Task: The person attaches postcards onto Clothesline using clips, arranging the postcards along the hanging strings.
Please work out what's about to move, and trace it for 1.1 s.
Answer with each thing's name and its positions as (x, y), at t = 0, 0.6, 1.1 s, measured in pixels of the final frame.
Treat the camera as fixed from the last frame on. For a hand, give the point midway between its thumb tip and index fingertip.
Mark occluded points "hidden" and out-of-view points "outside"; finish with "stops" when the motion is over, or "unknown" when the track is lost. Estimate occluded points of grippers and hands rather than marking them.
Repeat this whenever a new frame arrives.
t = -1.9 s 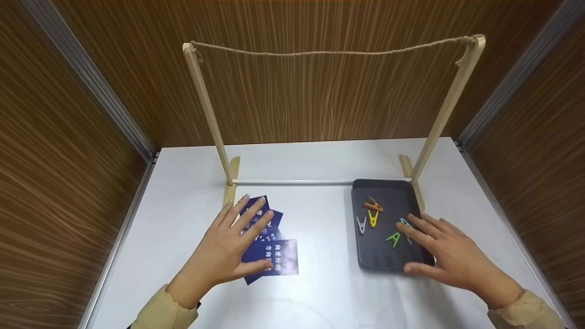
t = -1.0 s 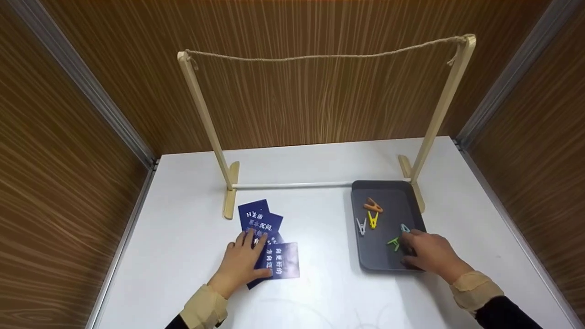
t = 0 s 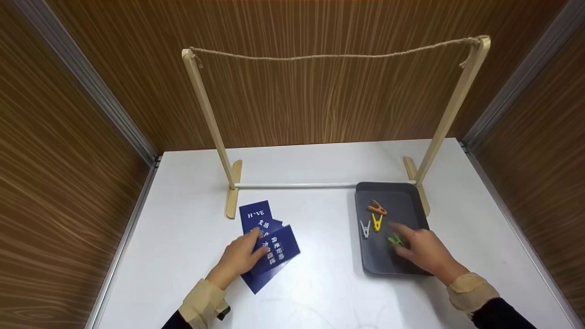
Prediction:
navy postcard with two bold Chinese lines (向更好的方向迈进): (274, 249) (255, 162) (246, 113)
green clothespin: (395, 240) (349, 172) (297, 96)
left hand: (271, 241) (259, 169) (252, 121)
right hand: (398, 235) (357, 195) (300, 97)

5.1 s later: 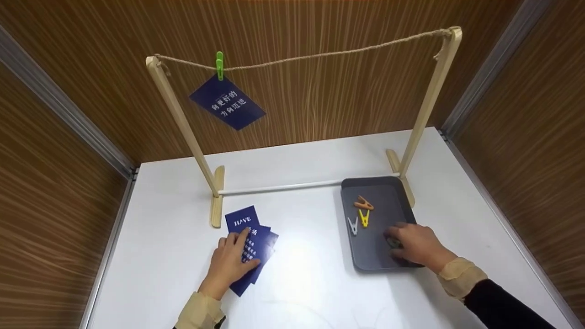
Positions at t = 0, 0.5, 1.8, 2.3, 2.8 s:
navy postcard with small Chinese text: (248, 263) (254, 251) (287, 180) (276, 119) (268, 109)
light blue clothespin: (392, 241) (391, 244) (360, 188) (309, 85) (277, 43)
left hand: (258, 243) (254, 246) (282, 173) (268, 113) (261, 104)
right hand: (394, 242) (397, 243) (358, 180) (307, 83) (283, 39)

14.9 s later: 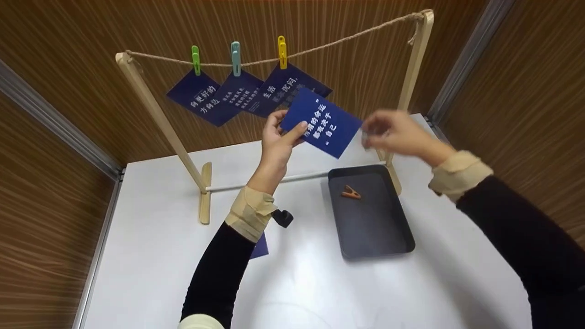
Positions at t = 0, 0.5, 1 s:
navy postcard with Chinese quotation (所谓的命运): (322, 122) (329, 104) (338, 87)
grey clothespin: (366, 137) (359, 45) (334, 38)
left hand: (304, 116) (316, 98) (327, 88)
right hand: (367, 134) (362, 32) (340, 25)

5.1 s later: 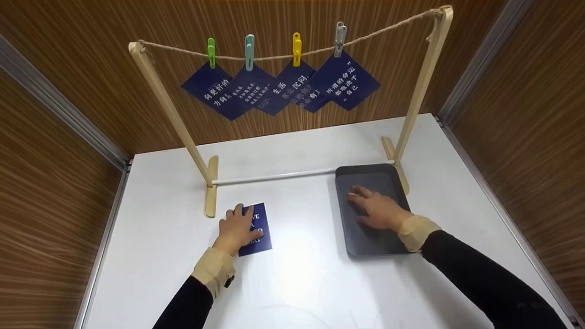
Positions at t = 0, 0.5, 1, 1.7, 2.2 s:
navy HAVE A GOOD DAY postcard: (253, 228) (253, 244) (263, 229) (337, 135) (379, 86)
orange clothespin: (354, 195) (352, 210) (364, 183) (385, 133) (406, 23)
left hand: (263, 217) (262, 224) (264, 206) (325, 122) (357, 76)
right hand: (358, 205) (355, 209) (355, 222) (384, 127) (409, 15)

